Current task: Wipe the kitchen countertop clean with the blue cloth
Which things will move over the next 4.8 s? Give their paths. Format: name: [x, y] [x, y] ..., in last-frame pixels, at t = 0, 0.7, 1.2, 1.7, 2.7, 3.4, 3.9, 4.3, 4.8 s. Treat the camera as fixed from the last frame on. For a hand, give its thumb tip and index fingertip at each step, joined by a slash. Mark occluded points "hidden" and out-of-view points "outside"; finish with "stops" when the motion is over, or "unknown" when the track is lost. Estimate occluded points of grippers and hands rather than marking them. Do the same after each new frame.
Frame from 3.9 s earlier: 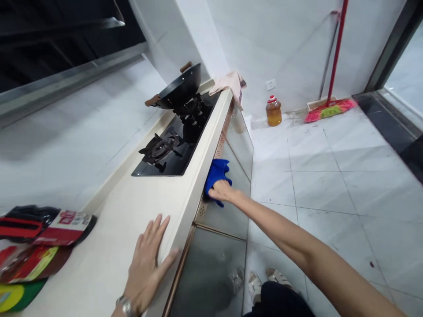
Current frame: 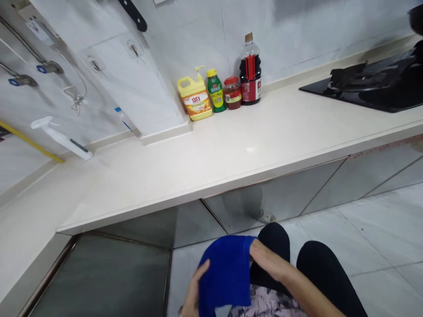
blue cloth: [226, 271] [167, 223] [179, 215] [198, 210] [145, 229] [122, 240] [187, 215] [204, 212] [204, 214]
left hand: [211, 262]/[217, 261] [159, 218]/[151, 218] [183, 211]/[174, 206] [206, 211]/[199, 203] [143, 223]/[135, 222] [117, 231]/[113, 231] [190, 214]/[184, 208] [206, 210]/[203, 208] [205, 217]/[199, 206]
right hand: [237, 245]/[232, 254] [282, 153]/[275, 151] [284, 153]/[275, 149] [284, 154]/[278, 149] stops

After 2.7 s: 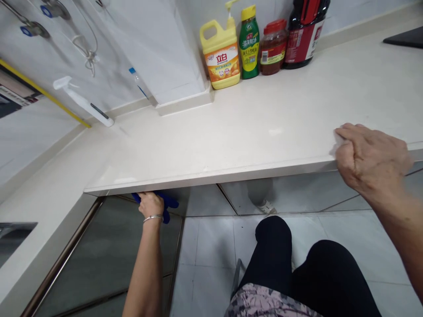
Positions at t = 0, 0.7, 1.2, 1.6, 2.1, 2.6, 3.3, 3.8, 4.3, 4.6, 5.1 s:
blue cloth: [159, 201] [139, 206] [200, 195] [219, 195] [218, 197] [193, 199] [214, 196] [186, 199] [243, 201] [236, 190] [276, 182]
left hand: [157, 195]/[150, 193] [134, 198]/[130, 197] [204, 195]/[198, 186] [221, 193]/[217, 190] [219, 200]/[213, 188] [191, 201]/[185, 188] [208, 199]/[204, 184] [183, 193]/[164, 187] [234, 197]/[233, 195] [238, 193]/[226, 188] [281, 190]/[271, 175]

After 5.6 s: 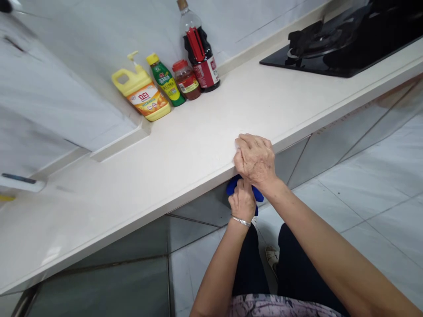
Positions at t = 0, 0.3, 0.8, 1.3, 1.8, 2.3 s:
blue cloth: [209, 202] [204, 206] [170, 234] [169, 228] [159, 241] [109, 266]
right hand: [239, 151]/[234, 143] [239, 153]/[233, 143] [240, 154]/[234, 145] [243, 154]/[236, 146] [249, 155]/[241, 146] unknown

